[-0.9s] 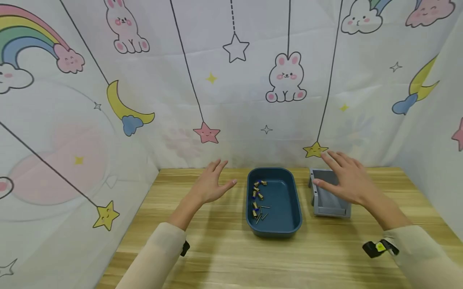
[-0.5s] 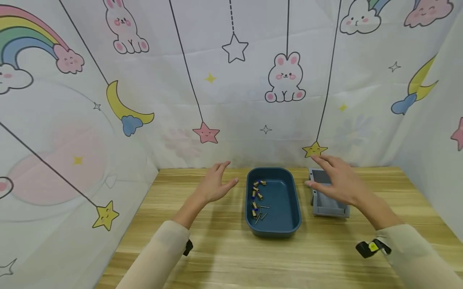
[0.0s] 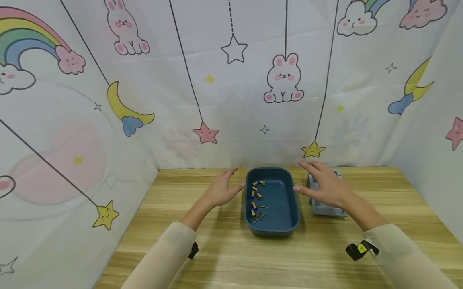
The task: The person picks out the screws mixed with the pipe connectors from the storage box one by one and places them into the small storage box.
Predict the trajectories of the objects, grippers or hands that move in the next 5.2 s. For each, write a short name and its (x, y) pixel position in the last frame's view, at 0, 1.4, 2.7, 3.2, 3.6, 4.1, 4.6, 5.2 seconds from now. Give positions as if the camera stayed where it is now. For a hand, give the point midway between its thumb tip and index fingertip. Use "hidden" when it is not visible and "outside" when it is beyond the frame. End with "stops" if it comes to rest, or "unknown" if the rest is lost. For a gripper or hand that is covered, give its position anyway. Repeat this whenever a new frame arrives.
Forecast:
left hand: (237, 175) (241, 178) (244, 182) (244, 186) stops
right hand: (292, 174) (275, 185) (265, 192) (263, 196) (261, 196) stops

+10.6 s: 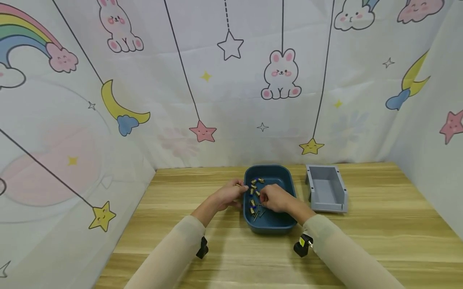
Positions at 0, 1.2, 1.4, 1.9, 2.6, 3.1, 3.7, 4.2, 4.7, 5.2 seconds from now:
dark metal screw: (261, 204) (260, 200) (260, 199) (261, 197) (265, 195) (268, 194) (269, 193) (273, 193) (276, 192) (280, 191)
right hand: (258, 202) (257, 196) (256, 196) (258, 195) (262, 193) (264, 193) (266, 193) (268, 193) (273, 191) (276, 191)

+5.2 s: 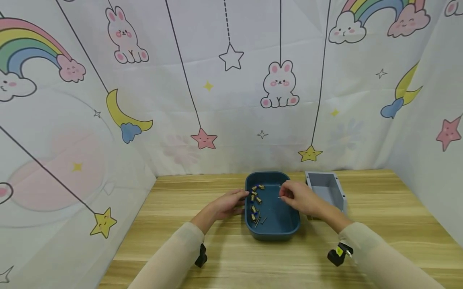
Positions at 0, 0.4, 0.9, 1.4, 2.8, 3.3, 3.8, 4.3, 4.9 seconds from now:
dark metal screw: (280, 197) (284, 195) (289, 194) (295, 192) (312, 184) (318, 181) (324, 180) (325, 180) (332, 199)
right hand: (276, 197) (280, 195) (285, 194) (291, 192) (308, 183) (314, 181) (319, 180) stops

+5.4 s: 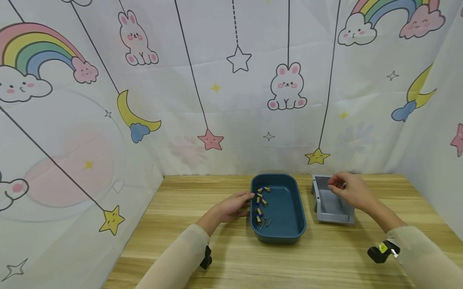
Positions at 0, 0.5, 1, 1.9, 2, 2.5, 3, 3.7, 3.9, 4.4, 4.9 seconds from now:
right hand: (322, 185) (318, 185) (312, 185) (300, 185) (299, 186) (291, 188) (285, 189) (280, 191) (280, 192) (277, 193) (272, 195)

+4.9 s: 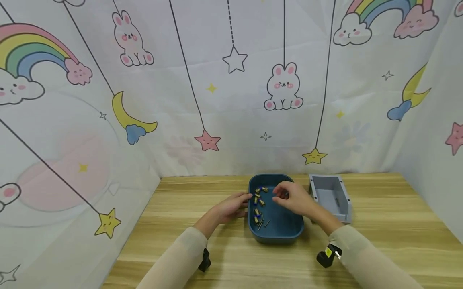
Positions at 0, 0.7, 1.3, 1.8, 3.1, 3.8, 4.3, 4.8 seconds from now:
right hand: (269, 196) (264, 198) (258, 201) (256, 202) (257, 211) (258, 214) stops

